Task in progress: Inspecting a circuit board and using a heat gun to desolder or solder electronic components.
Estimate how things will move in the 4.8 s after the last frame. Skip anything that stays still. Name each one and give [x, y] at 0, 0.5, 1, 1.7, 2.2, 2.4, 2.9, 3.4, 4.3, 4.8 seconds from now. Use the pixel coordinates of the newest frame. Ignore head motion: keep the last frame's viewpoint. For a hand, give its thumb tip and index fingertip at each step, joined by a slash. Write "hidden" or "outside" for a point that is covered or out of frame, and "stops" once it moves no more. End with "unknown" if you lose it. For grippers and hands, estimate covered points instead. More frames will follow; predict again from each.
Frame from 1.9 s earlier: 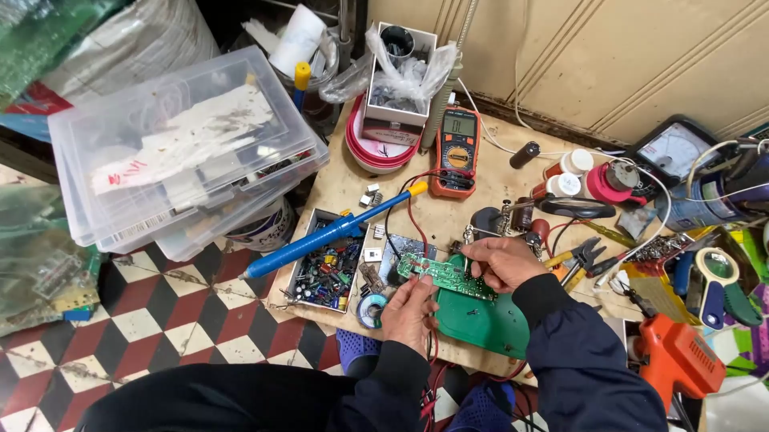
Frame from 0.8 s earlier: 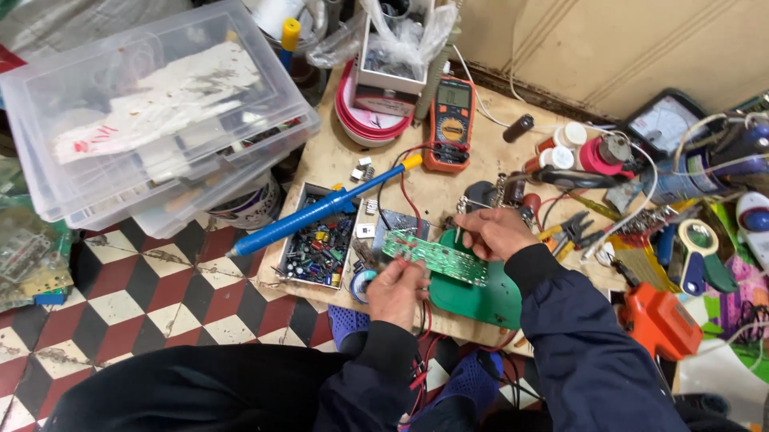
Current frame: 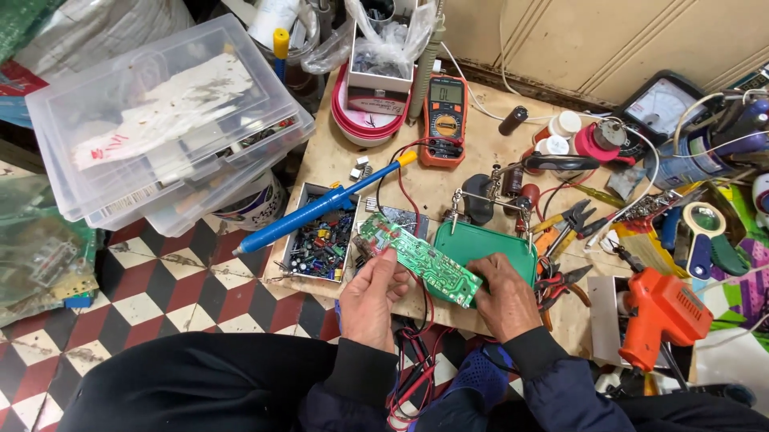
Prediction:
long green and brown circuit board: [421, 259] [439, 282] [435, 284] [423, 272] [432, 286] [434, 285] [437, 289] stops
tiny black electronic component: hidden hidden hidden hidden [481, 297] [501, 286] [497, 280] [486, 289] [481, 289] [478, 288]
left hand: [387, 259]/[400, 258] [410, 270]/[420, 266] [414, 274]/[420, 270] [426, 281]/[420, 266] [409, 279]/[431, 264] [412, 276]/[439, 264] [415, 280]/[442, 268] [417, 282]/[444, 269] stops
right hand: [476, 287]/[469, 272] [481, 294]/[471, 285] [462, 296]/[453, 289] [439, 313]/[440, 302] [490, 313]/[487, 300] [511, 304]/[506, 273] [516, 290]/[506, 279] [503, 296]/[495, 283] [499, 295]/[490, 287] [496, 295]/[485, 286]

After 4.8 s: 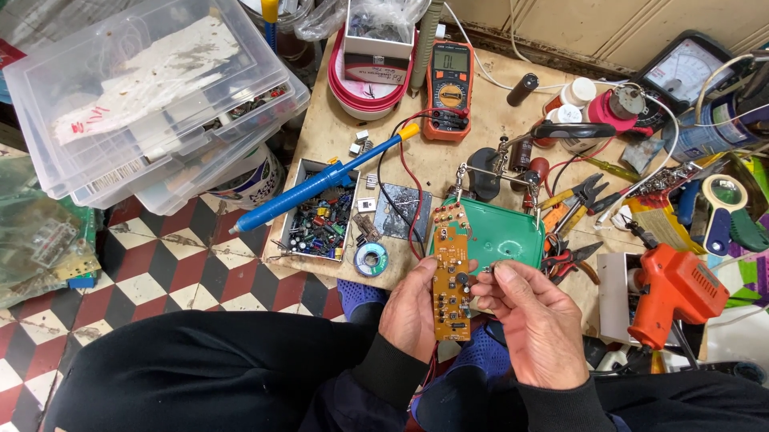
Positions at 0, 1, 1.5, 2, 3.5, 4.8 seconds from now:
tiny black electronic component: [489, 269] [469, 247] [465, 253] [470, 256] [484, 279] [486, 288]
left hand: [425, 262]/[457, 253] [434, 271]/[454, 260] [443, 282]/[448, 263] [431, 278]/[433, 249] [476, 296]/[469, 281] [482, 304]/[473, 290]
right hand: [508, 275]/[496, 267] [473, 260]/[474, 252] [473, 263]/[471, 256] [485, 265]/[482, 255] [498, 290]/[501, 272] [494, 303]/[503, 286]

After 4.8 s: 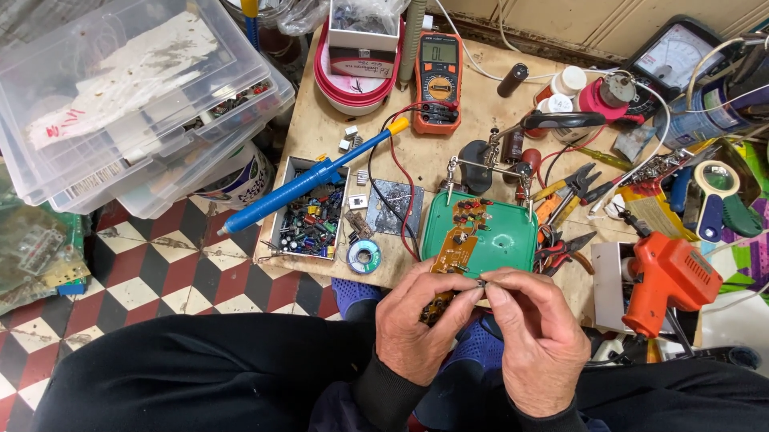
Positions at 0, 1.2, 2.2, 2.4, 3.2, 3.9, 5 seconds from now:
right hand: [490, 298]/[499, 281] [494, 296]/[506, 272] [492, 296]/[499, 265] [494, 296]/[501, 266] [497, 297]/[505, 266] [497, 298]/[503, 268] [492, 278]/[487, 267]

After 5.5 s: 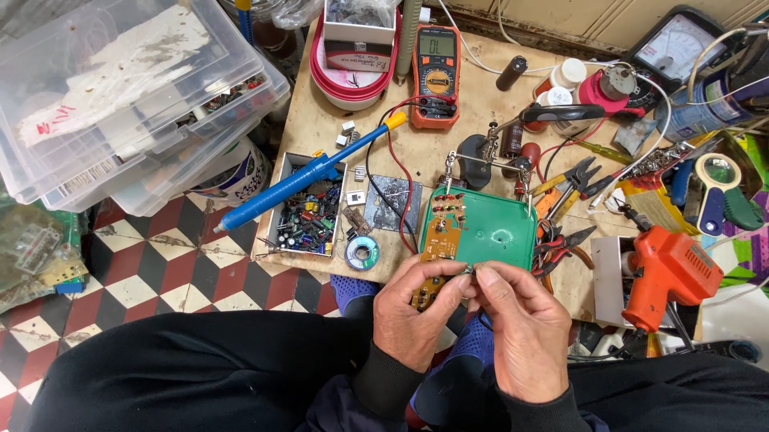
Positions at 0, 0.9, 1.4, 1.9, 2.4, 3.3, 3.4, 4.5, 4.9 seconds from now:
long green and brown circuit board: [439, 250] [440, 252] [439, 252] [443, 253] [447, 254] [447, 254] [447, 254] [456, 260] [460, 263]
tiny black electronic component: [469, 270] [472, 274] [471, 274] [474, 277] [474, 279] [474, 277] [474, 277] [475, 292] [475, 295]
left hand: [465, 287]/[461, 271] [468, 292]/[462, 274] [467, 293]/[461, 278] [470, 294]/[463, 281] [471, 296]/[464, 284] [469, 293]/[463, 283] [468, 293]/[462, 283] [467, 299]/[469, 284] [466, 300]/[470, 285]
right hand: [489, 279]/[480, 270] [481, 293]/[482, 276] [482, 294]/[483, 277] [486, 294]/[480, 281] [485, 293]/[480, 279] [484, 292]/[481, 278] [484, 291]/[481, 277] [490, 299]/[486, 272] [492, 301]/[485, 275]

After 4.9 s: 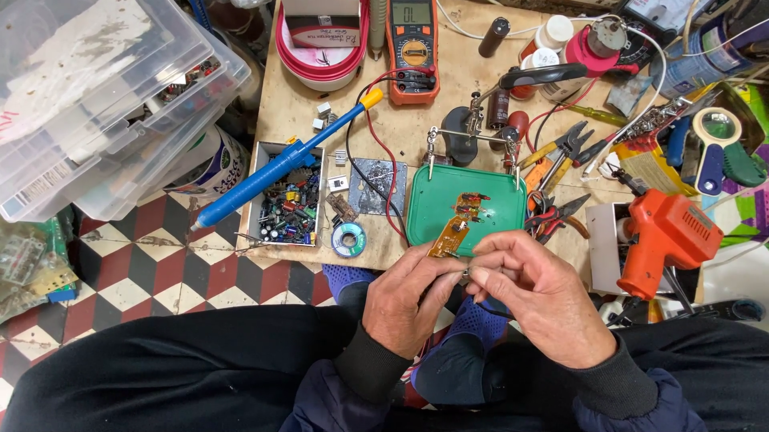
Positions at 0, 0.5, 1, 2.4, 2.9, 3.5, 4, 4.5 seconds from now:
long green and brown circuit board: [447, 244] [450, 245] [444, 244] [431, 252] [431, 261] [434, 262] stops
tiny black electronic component: [465, 275] [466, 276] [466, 271] [455, 263] [448, 243] [444, 242] [449, 243] [452, 247]
left hand: [455, 281]/[458, 266] [455, 281]/[459, 266] [455, 281]/[460, 266] [449, 279]/[447, 265] [433, 278]/[421, 250] [433, 282]/[400, 221] [439, 285]/[421, 231] [439, 288]/[423, 230]
right hand: [483, 281]/[476, 254] [482, 282]/[476, 259] [485, 278]/[480, 249] [473, 273]/[466, 259] [459, 253]/[458, 242] [455, 251]/[453, 243] [460, 253]/[458, 246] [465, 254]/[461, 242]

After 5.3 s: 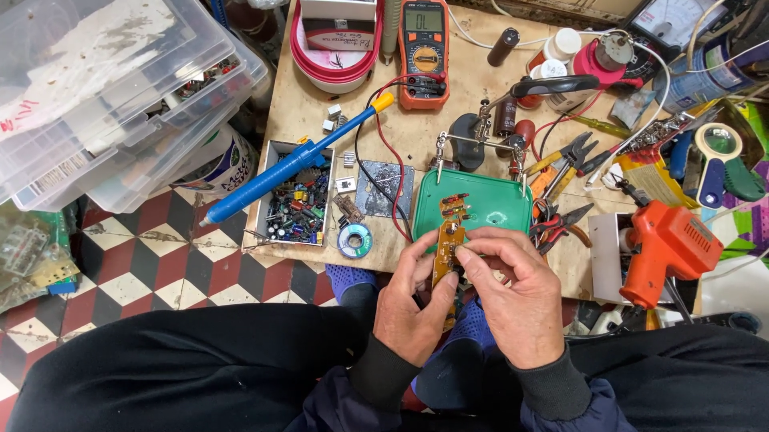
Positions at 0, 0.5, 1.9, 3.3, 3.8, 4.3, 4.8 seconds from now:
long green and brown circuit board: [447, 259] [451, 261] [454, 264] [457, 276] [462, 267] [472, 262] [474, 264]
left hand: [453, 286]/[435, 236] [453, 288]/[440, 235] [455, 291]/[448, 234] [445, 287]/[446, 244] [452, 279]/[453, 259] [456, 284]/[455, 263] [458, 290]/[457, 266]
right hand: [464, 261]/[464, 252] [466, 258]/[469, 247] [468, 262]/[465, 249] [482, 264]/[474, 252] [485, 275]/[480, 260] [484, 281]/[485, 269] [491, 282]/[495, 279]

